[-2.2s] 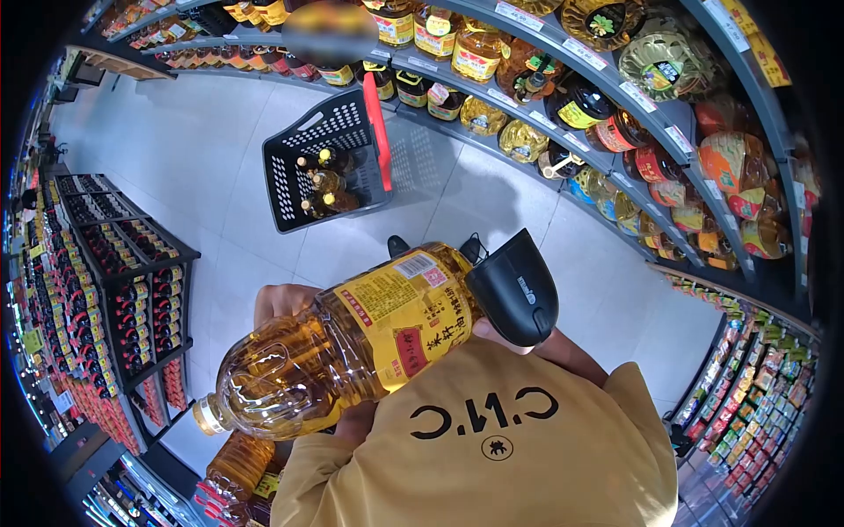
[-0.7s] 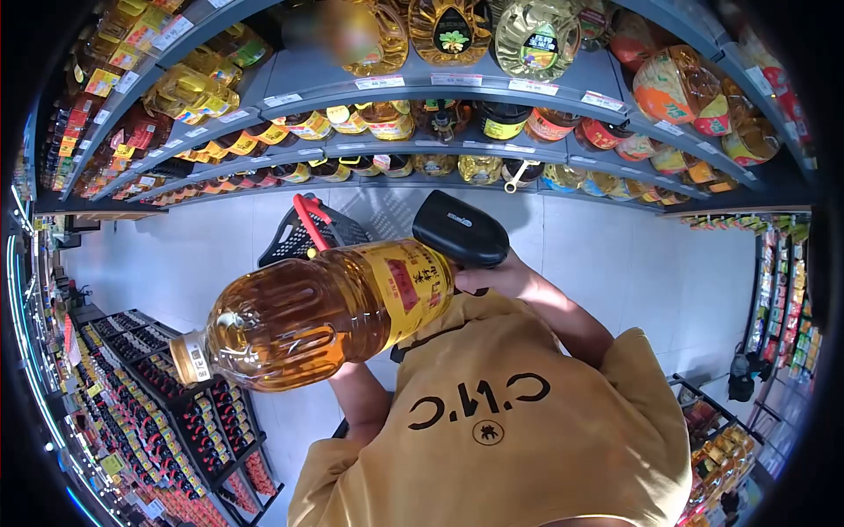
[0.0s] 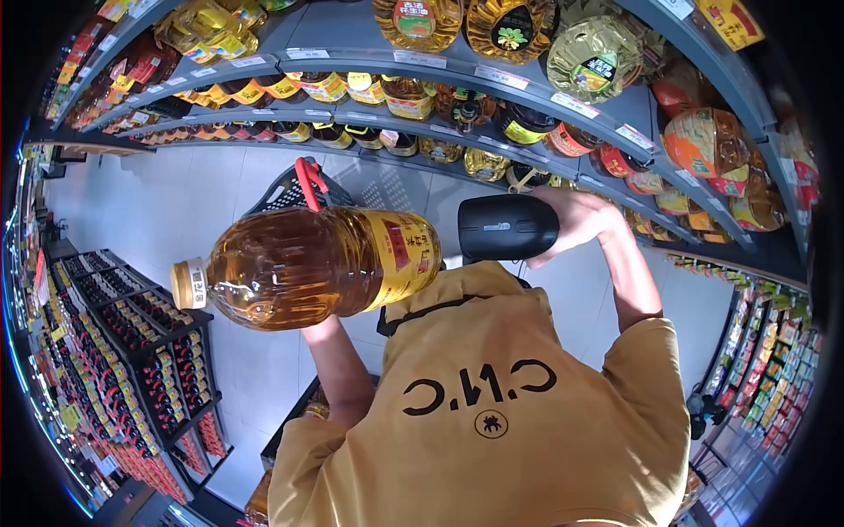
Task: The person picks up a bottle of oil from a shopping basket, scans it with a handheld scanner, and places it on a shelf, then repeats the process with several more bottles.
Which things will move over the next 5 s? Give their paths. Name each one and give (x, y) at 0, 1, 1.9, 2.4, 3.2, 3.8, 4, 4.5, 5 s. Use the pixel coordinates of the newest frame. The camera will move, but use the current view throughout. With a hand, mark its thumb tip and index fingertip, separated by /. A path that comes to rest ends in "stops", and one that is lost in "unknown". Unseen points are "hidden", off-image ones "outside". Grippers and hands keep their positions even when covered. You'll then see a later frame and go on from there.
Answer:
large oil bottle with yellow and red label: (314, 267) (350, 253) (632, 207) hidden hidden hidden hidden hidden hidden
black handheld barcode scanner: (506, 228) (512, 216) (668, 234) hidden hidden hidden hidden hidden hidden
left hand: (286, 269)/(292, 288) (302, 252)/(310, 270) (627, 213)/(633, 213) unknown
right hand: (534, 270)/(516, 236) (528, 262)/(516, 220) (635, 238)/(649, 228) (811, 217)/(810, 209) unknown

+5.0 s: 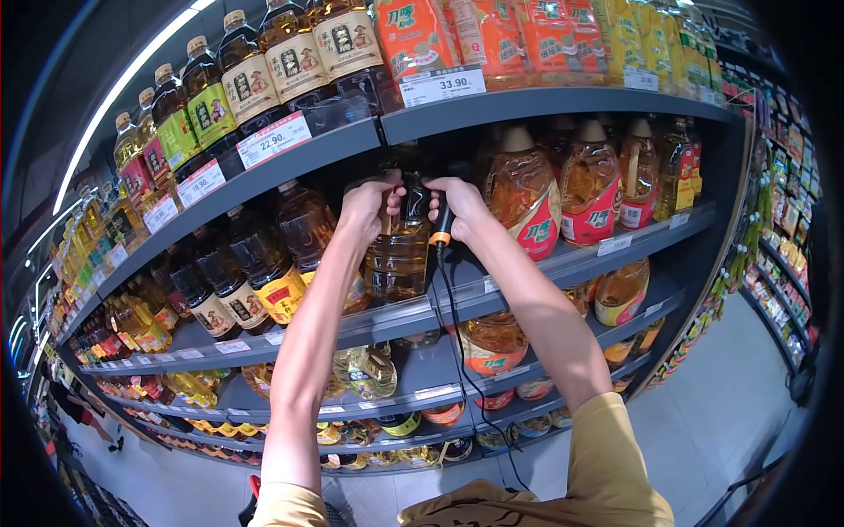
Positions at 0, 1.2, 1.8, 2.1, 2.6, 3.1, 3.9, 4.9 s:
large oil bottle with yellow and red label: (398, 240) (395, 234) (394, 234) (392, 236) (390, 228) stops
black handheld barcode scanner: (446, 204) (430, 192) (421, 196) (419, 197) (420, 203) (442, 212) (467, 230) (469, 241)
left hand: (398, 174)/(399, 176) (380, 166)/(380, 171) (369, 174)/(374, 177) (366, 175)/(372, 180) (369, 193)/(377, 193) (376, 210)/(372, 203) (393, 182)/(368, 168) (395, 161)/(365, 156)
right hand: (428, 183)/(435, 188) (406, 179)/(413, 182) (396, 181)/(403, 185) (396, 179)/(404, 186) (398, 187)/(401, 191) (416, 196)/(424, 201) (442, 222)/(448, 220) (446, 237)/(450, 234)

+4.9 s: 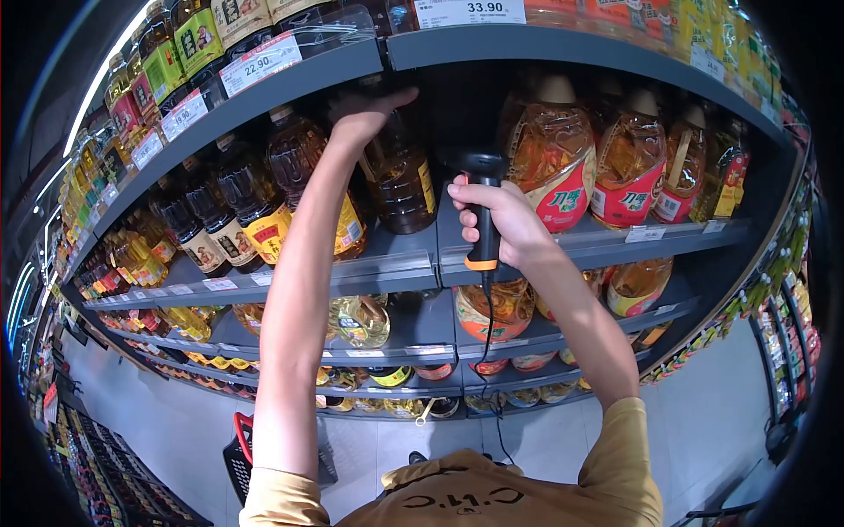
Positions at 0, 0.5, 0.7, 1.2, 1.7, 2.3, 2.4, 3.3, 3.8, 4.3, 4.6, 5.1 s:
black handheld barcode scanner: (483, 198) (494, 202) (495, 206) (504, 211) (501, 209) (505, 219) (505, 216) (490, 219) (488, 217) (476, 215) (476, 214) (484, 213)
left hand: (409, 94)/(376, 86) (398, 102)/(390, 91) (399, 102)/(391, 98) (415, 105)/(397, 94) (401, 105)/(397, 95) (422, 107)/(393, 99) (423, 106)/(400, 95) (413, 117)/(397, 105) (410, 114)/(402, 106) (409, 113)/(397, 101) (417, 127)/(359, 95) (413, 129)/(353, 97)
right hand: (455, 190)/(462, 187) (469, 202)/(475, 198) (469, 205)/(475, 202) (477, 207)/(482, 206) (474, 205)/(479, 204) (483, 211)/(490, 210) (483, 212)/(488, 208) (469, 217)/(472, 213) (470, 215)/(475, 213) (456, 214)/(457, 210) (456, 212)/(457, 207) (465, 212)/(470, 207)

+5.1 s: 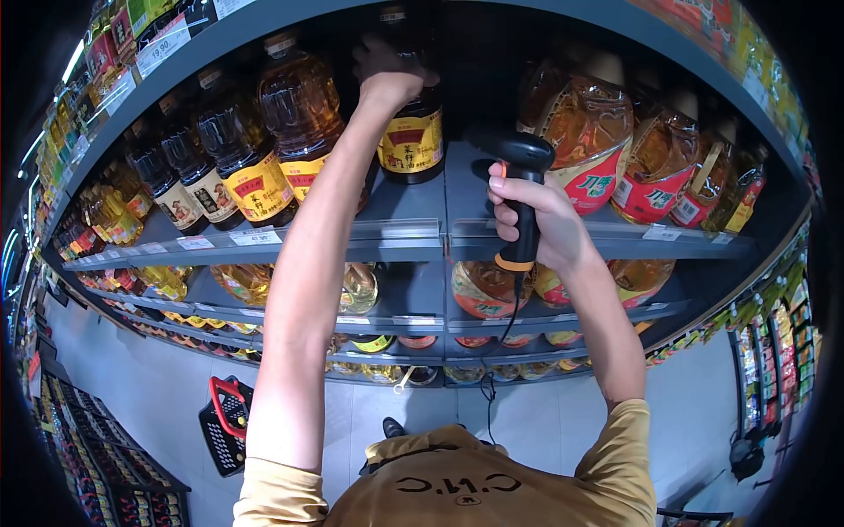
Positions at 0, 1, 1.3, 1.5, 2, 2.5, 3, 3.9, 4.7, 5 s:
black handheld barcode scanner: (520, 187) (534, 193) (541, 196) (542, 218) (459, 375) (368, 420) (344, 419) (316, 433) (268, 440) (244, 408)
left hand: (434, 80)/(368, 37) (432, 67)/(367, 17) (451, 97)/(437, 68) (457, 272)/(461, 244) (372, 402)/(369, 396) (327, 429)/(328, 424) (339, 438)/(343, 437) (314, 460)/(317, 460) (232, 445)/(217, 438) (222, 420)/(210, 415)
right hand: (498, 183)/(503, 178) (513, 190)/(516, 185) (519, 202)/(522, 194) (523, 251)/(521, 222) (435, 409)/(439, 393) (357, 444)/(366, 428) (341, 444)/(347, 423) (322, 453)/(324, 437) (270, 457)/(271, 443) (244, 429)/(250, 422)

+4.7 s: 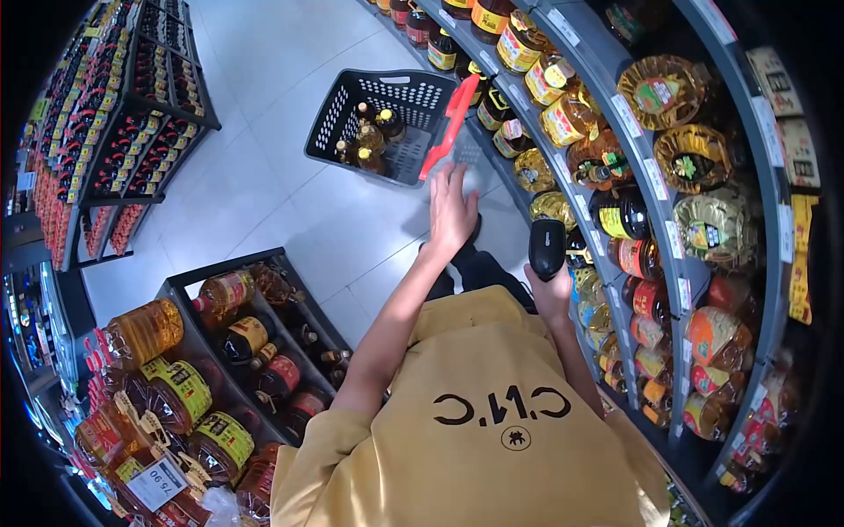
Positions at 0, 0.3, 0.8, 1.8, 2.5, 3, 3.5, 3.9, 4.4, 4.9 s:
black handheld barcode scanner: (547, 248) (547, 181) (470, 101) (370, 130) (381, 140) (386, 139) (389, 140) (393, 139) (394, 139) (397, 129)
small oil bottle with yellow cap and green label: (371, 159) (371, 159) (371, 159) (371, 159) (371, 159) (371, 156) (378, 153) (387, 156) (389, 157) (396, 149)
left hand: (473, 191)/(463, 164) (472, 143)/(455, 118) (454, 140)/(448, 129) (351, 143)/(353, 142) (361, 157)/(369, 150) (363, 159)/(377, 146) (378, 158)/(383, 144) (385, 163)/(388, 148) (383, 162)/(394, 146) (398, 153)/(391, 137)
right hand: (526, 265)/(542, 250) (521, 199)/(531, 197) (454, 117)/(459, 111) (357, 131)/(363, 133) (369, 139)/(374, 141) (375, 137)/(379, 139) (378, 139)/(381, 141) (382, 138)/(385, 141) (384, 137)/(386, 141) (389, 128)/(392, 130)

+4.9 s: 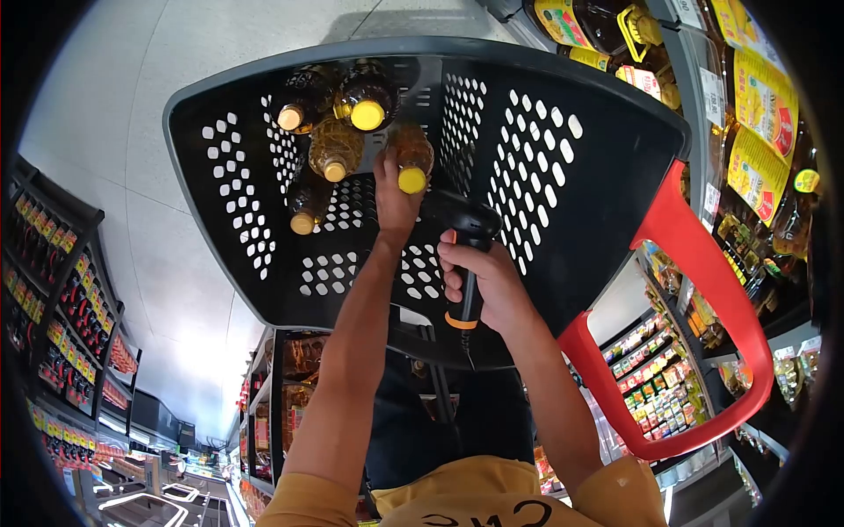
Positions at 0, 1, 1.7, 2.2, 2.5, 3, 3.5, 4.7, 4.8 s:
black handheld barcode scanner: (468, 244) (490, 221) (462, 138) (464, 146) (462, 170) (534, 353) outside hidden hidden
small oil bottle with yellow cap and green label: (410, 157) (413, 131) (416, 132) (420, 128) (415, 140) (431, 237) outside outside outside
left hand: (426, 179)/(394, 146) (396, 164)/(383, 142) (405, 170)/(407, 162) (417, 163)/(421, 157) (426, 176)/(432, 171) (463, 334)/(475, 330) outside unknown
right hand: (444, 250)/(452, 245) (465, 214)/(469, 212) (434, 130)/(442, 147) (443, 139)/(444, 143) (437, 163)/(443, 168) (496, 357)/(489, 350) outside unknown

